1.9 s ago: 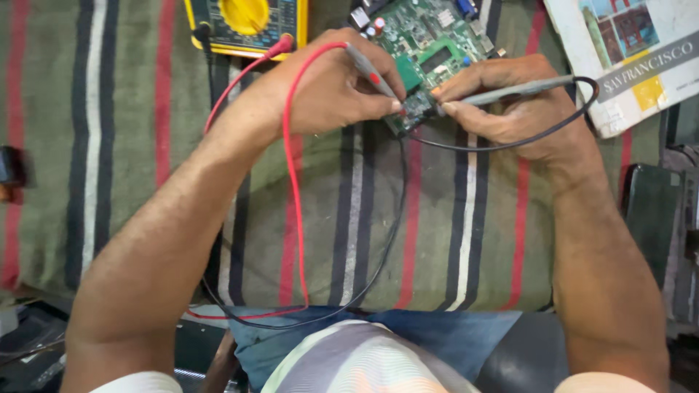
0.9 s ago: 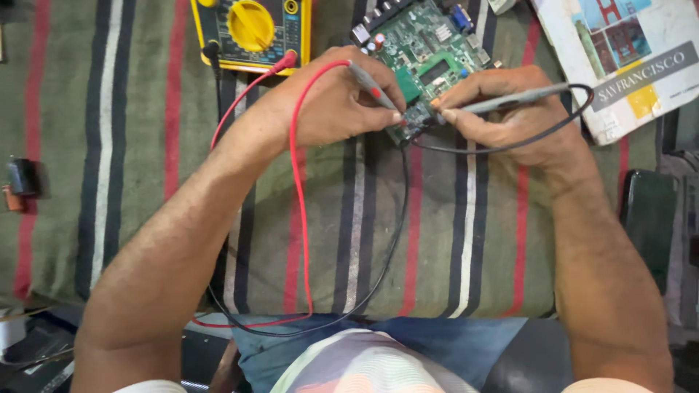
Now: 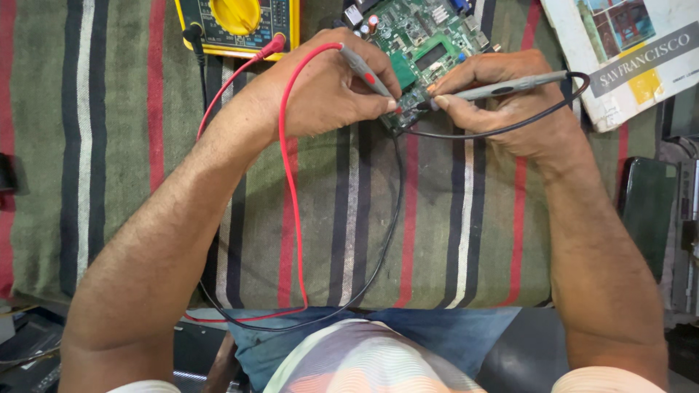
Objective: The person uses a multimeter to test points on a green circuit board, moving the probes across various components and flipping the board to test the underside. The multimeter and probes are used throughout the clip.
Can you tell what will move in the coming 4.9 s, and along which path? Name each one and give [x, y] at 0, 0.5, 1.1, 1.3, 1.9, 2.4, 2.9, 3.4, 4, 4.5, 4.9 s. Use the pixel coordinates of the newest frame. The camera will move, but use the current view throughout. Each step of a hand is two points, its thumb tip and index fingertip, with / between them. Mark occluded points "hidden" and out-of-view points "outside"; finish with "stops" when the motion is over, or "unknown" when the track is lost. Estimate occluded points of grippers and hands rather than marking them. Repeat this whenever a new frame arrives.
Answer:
grey multimeter probe with red lead: [369, 77] [370, 78] [370, 71] [372, 71] [372, 70] [370, 61] [371, 54] [367, 46] [365, 34] [370, 36] [371, 29]
grey multimeter probe with black lead: [499, 88] [499, 90] [498, 82] [500, 81] [494, 98] [486, 102] [482, 100] [479, 96] [473, 79] [480, 81] [483, 87]
left hand: [395, 105]/[394, 97] [393, 105]/[393, 99] [393, 102]/[395, 93] [393, 101]/[394, 92] [395, 99]/[393, 93] [392, 93]/[393, 85] [392, 87]/[392, 79] [389, 81]/[386, 73] [384, 69]/[385, 60] [392, 68]/[389, 60] [402, 65]/[400, 60]
right hand: [442, 102]/[437, 91] [443, 102]/[438, 93] [444, 98]/[438, 89] [447, 95]/[439, 85] [442, 106]/[435, 100] [432, 108]/[430, 97] [428, 103]/[433, 97] [424, 99]/[429, 92] [419, 86]/[419, 75] [426, 85]/[429, 77] [431, 94]/[433, 80]

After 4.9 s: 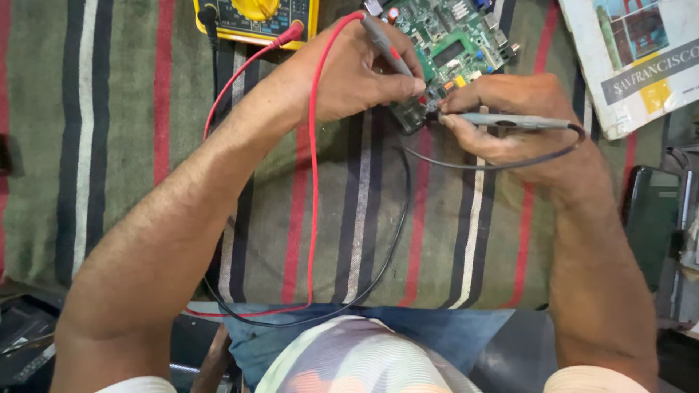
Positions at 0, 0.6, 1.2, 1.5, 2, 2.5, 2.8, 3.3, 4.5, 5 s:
green circuit board: [439, 42] [439, 42] [439, 42] [426, 47] [426, 35] [418, 10] [418, 10] [418, 10] [422, 13] [437, 20]
grey multimeter probe with red lead: [393, 53] [394, 49] [397, 46] [353, 105] [374, 148] [366, 147] [354, 134] [346, 122] [336, 86] [331, 56]
grey multimeter probe with black lead: [502, 120] [496, 128] [585, 63] [504, 102] [492, 104] [517, 79] [489, 87] [483, 101] [472, 90] [465, 105]
left hand: [422, 92]/[420, 85] [417, 84]/[410, 77] [429, 82]/[418, 77] [408, 106]/[403, 89] [392, 135]/[405, 100] [383, 128]/[385, 99] [378, 107]/[372, 84] [370, 99]/[353, 89] [357, 67]/[362, 35] [359, 40]/outside
right hand: [449, 122]/[452, 108] [451, 130]/[444, 106] [525, 59]/[519, 45] [469, 101]/[476, 65] [449, 95]/[466, 62] [465, 52]/[470, 31] [449, 57]/[462, 31] [430, 79]/[438, 65] [441, 96]/[438, 47] [434, 108]/[438, 66]

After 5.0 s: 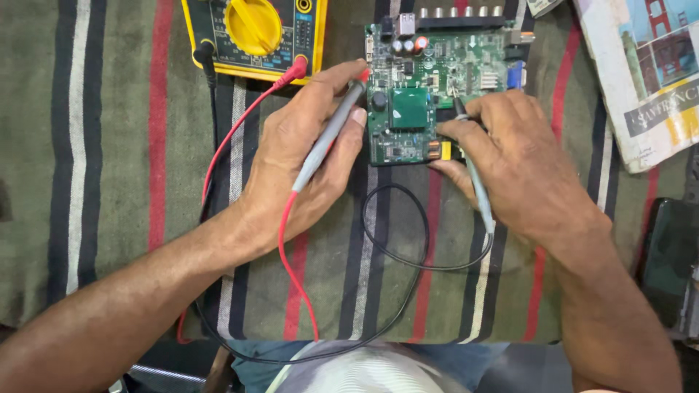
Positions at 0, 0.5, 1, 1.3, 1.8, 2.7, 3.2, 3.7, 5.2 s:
green circuit board: [444, 90] [451, 82] [437, 94] [437, 94] [438, 100] [453, 105] [448, 109] [443, 133] [435, 131]
grey multimeter probe with red lead: [330, 133] [318, 116] [317, 123] [317, 123] [314, 144] [289, 115] [291, 116] [302, 120] [328, 142]
grey multimeter probe with black lead: [474, 169] [474, 180] [477, 178] [475, 178] [479, 167] [571, 137] [557, 136] [524, 127] [481, 169]
left hand: [359, 116]/[359, 68] [355, 99]/[355, 48] [353, 105]/[358, 52] [356, 107]/[357, 56] [356, 130]/[367, 74] [331, 96]/[327, 33] [332, 93]/[332, 36] [346, 107]/[359, 70] [376, 140]/[379, 112]
right hand: [441, 168]/[446, 128] [444, 171]/[446, 134] [440, 175]/[444, 135] [438, 176]/[442, 139] [464, 176]/[461, 119] [519, 93]/[518, 75] [508, 97]/[510, 66] [498, 94]/[519, 59] [433, 139]/[433, 122]

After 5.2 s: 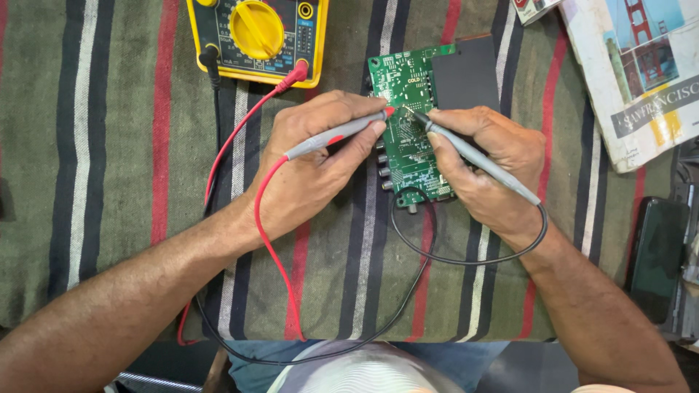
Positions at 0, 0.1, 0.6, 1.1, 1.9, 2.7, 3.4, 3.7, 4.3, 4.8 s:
grey multimeter probe with red lead: [337, 133] [337, 133] [336, 135] [334, 132] [331, 128] [334, 127] [320, 119] [325, 123] stops
grey multimeter probe with black lead: [478, 159] [478, 159] [474, 159] [471, 156] [463, 167] [460, 170] [497, 174] [484, 175] stops
left hand: [382, 131]/[385, 105] [381, 131]/[385, 107] [377, 133]/[382, 108] [374, 129]/[380, 103] [376, 126]/[379, 103] [379, 127]/[384, 108] [371, 122]/[372, 116] [373, 127]/[376, 116] [377, 131]/[379, 120] [377, 132]/[382, 120]
right hand: [433, 132]/[433, 116] [433, 132]/[432, 115] [429, 134]/[428, 114] [426, 131]/[427, 109] [418, 146]/[420, 123] [413, 147]/[417, 128] [448, 142]/[446, 136] [437, 145]/[435, 137] stops

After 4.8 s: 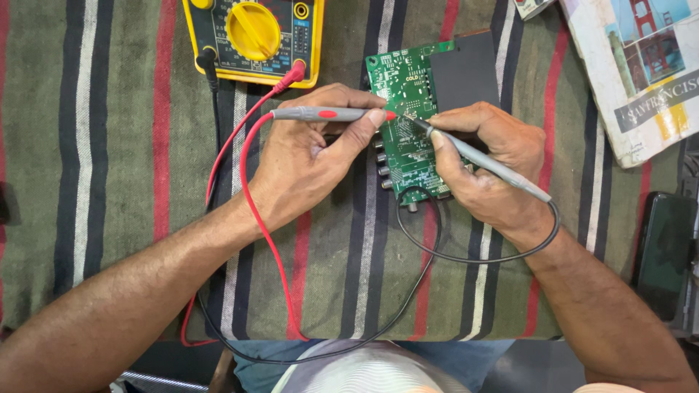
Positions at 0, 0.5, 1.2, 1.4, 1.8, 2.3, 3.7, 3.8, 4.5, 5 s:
green circuit board: [437, 116] [437, 116] [437, 116] [437, 116] [437, 116] [438, 123] [452, 135] [455, 137] [459, 142] [460, 148]
grey multimeter probe with red lead: [330, 114] [333, 112] [333, 115] [331, 118] [315, 108] [310, 106] [296, 125] [295, 129] [289, 121] [285, 117]
grey multimeter probe with black lead: [485, 162] [485, 163] [483, 164] [484, 166] [529, 143] [533, 112] [542, 110] [541, 110] [568, 134] [575, 138]
left hand: [378, 119]/[383, 107] [377, 119]/[384, 106] [378, 122]/[382, 109] [376, 122]/[382, 112] [365, 108]/[373, 96] [355, 107]/[372, 101] [349, 130]/[370, 102] [348, 132]/[370, 110] [343, 123]/[365, 101] [335, 114]/[361, 88]
right hand: [436, 133]/[435, 124] [437, 131]/[436, 122] [436, 134]/[435, 124] [436, 138]/[436, 128] [492, 98]/[498, 85] [500, 90]/[513, 61] [486, 95]/[508, 59] [485, 95]/[505, 60] [499, 106]/[545, 68] [507, 128]/[548, 75]

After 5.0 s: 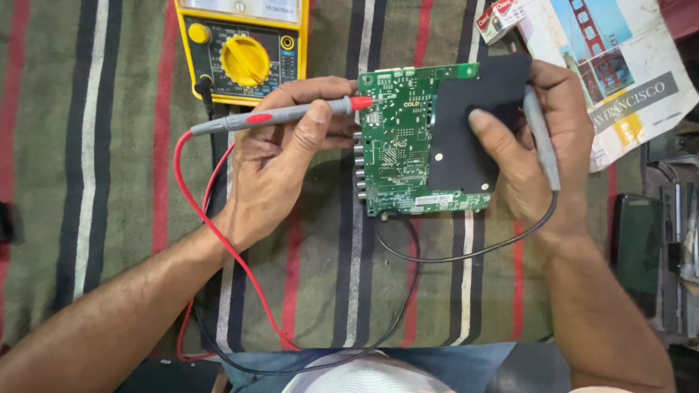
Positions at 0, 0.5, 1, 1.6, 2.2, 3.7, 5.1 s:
green circuit board: [437, 140] [455, 120] [445, 111] [459, 120] [402, 136] [378, 146] [378, 146]
grey multimeter probe with red lead: [275, 116] [182, 83] [47, 25] [161, 69] hidden [293, 183] [296, 185]
grey multimeter probe with black lead: [538, 126] [572, 146] [531, 179] [529, 201] [444, 183] [431, 163] [441, 157]
left hand: [321, 111]/[344, 89] [215, 53]/[259, 41] [55, 8]/[81, 11] [113, 72]/[111, 52] [125, 93]/[128, 91] [306, 198]/[325, 181] [309, 199]/[330, 177]
right hand: [478, 121]/[510, 72] [495, 132]/[532, 98] [470, 168]/[506, 173] [480, 181]/[496, 191] [435, 187]/[433, 179] [379, 171]/[384, 167] [385, 161]/[387, 152]

